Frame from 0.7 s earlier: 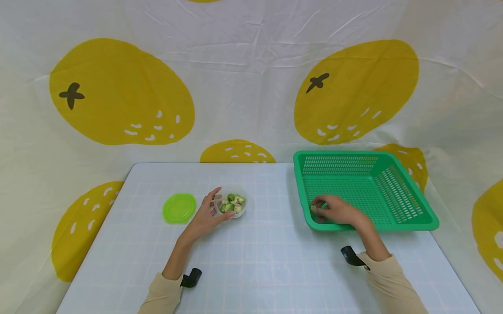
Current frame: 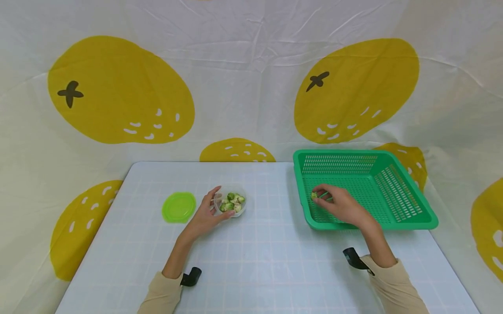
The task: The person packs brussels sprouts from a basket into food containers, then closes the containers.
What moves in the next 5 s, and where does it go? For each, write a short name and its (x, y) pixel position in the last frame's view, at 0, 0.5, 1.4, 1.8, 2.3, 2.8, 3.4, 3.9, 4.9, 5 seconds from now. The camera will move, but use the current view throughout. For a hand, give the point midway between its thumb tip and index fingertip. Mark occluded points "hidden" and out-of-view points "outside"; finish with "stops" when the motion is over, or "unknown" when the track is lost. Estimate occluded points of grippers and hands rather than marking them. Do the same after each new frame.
brussels sprout: (314, 196) (311, 189) (286, 188) (273, 190) (255, 191) (243, 195) (238, 197) stops
right hand: (314, 198) (310, 192) (285, 191) (271, 193) (253, 194) (241, 197) (236, 198) stops

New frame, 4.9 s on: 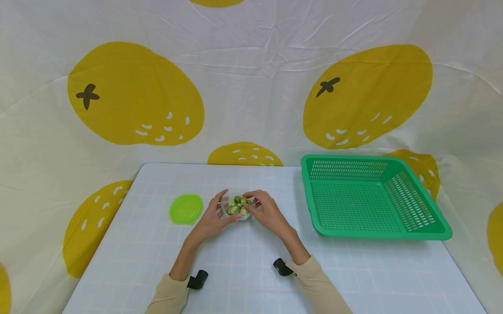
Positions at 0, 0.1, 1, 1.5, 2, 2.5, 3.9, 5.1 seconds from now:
left hand: (232, 203) (232, 203) (232, 203) (232, 204) (227, 199) (220, 204) (171, 211) (166, 217)

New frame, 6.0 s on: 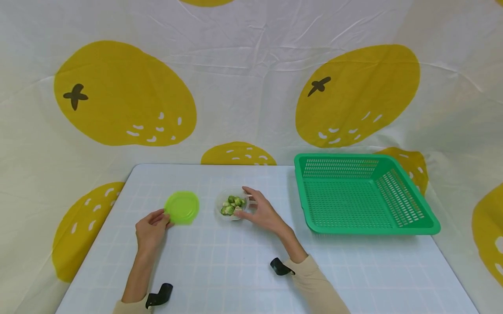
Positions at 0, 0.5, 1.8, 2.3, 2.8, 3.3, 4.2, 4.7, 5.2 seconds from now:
lime green plastic lid: (182, 208) (189, 202) (225, 196) (230, 198) (231, 199) (231, 200) stops
left hand: (163, 215) (171, 209) (209, 203) (213, 205) stops

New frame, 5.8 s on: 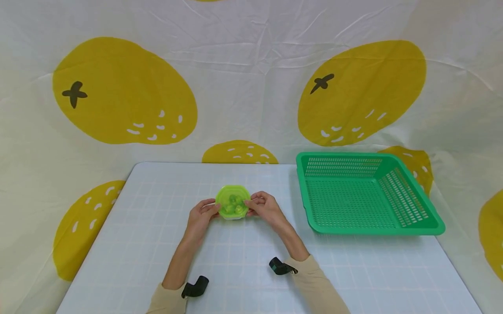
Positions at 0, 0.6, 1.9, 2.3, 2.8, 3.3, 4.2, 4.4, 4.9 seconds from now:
left hand: (217, 204) (217, 200) (218, 199) (218, 196) (218, 195) (218, 195) (217, 195) (217, 195) (212, 193)

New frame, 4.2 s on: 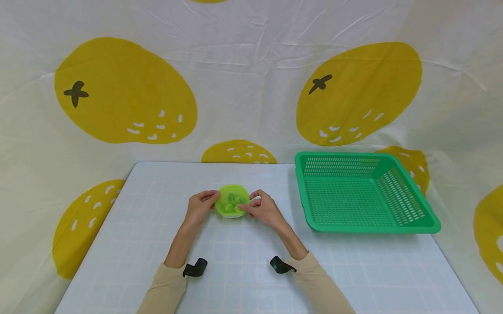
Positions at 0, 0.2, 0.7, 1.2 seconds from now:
left hand: (217, 194) (217, 194) (212, 192) (206, 190)
right hand: (243, 205) (244, 204) (253, 198) (259, 195)

